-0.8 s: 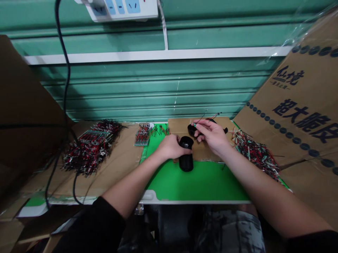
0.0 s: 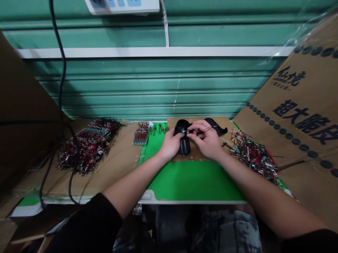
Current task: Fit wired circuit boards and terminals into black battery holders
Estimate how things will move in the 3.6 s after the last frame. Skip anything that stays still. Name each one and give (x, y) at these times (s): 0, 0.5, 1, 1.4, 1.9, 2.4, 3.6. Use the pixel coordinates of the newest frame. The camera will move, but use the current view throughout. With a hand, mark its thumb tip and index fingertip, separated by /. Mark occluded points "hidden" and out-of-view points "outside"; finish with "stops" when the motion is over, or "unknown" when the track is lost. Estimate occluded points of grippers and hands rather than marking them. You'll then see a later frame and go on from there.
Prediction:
right hand: (188, 134)/(188, 131) (188, 134)/(187, 132) (187, 136)/(187, 132) (187, 136)/(187, 131) (186, 135)/(190, 142) (187, 135)/(192, 143) (193, 133)/(194, 132)

